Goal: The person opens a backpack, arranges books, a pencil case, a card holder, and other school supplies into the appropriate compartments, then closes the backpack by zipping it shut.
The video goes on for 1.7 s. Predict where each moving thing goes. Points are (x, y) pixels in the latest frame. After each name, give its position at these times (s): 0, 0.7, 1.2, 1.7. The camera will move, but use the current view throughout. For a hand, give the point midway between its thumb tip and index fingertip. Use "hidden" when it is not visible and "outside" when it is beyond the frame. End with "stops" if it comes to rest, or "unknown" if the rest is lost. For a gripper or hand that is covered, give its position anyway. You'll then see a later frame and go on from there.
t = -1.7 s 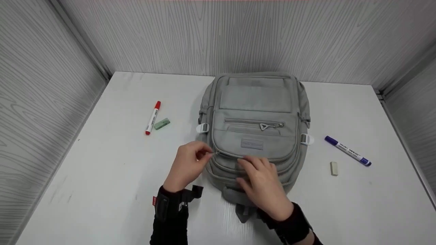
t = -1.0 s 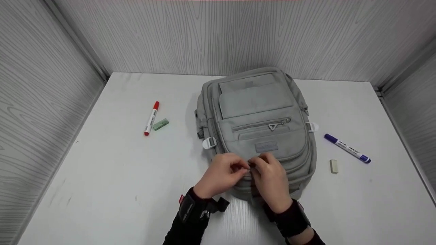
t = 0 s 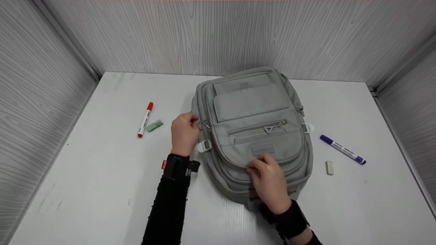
left hand: (196, 118) (152, 131) (138, 132) unknown
right hand: (244, 164) (287, 154) (290, 152) unknown

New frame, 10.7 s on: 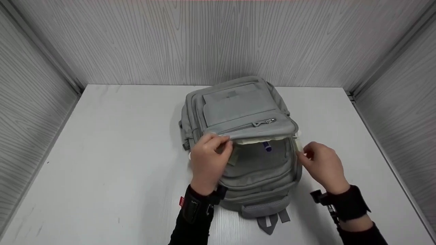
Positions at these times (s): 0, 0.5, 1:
cream eraser: (298, 146) (274, 145) (276, 151)
right hand: (298, 152) (276, 148) unknown

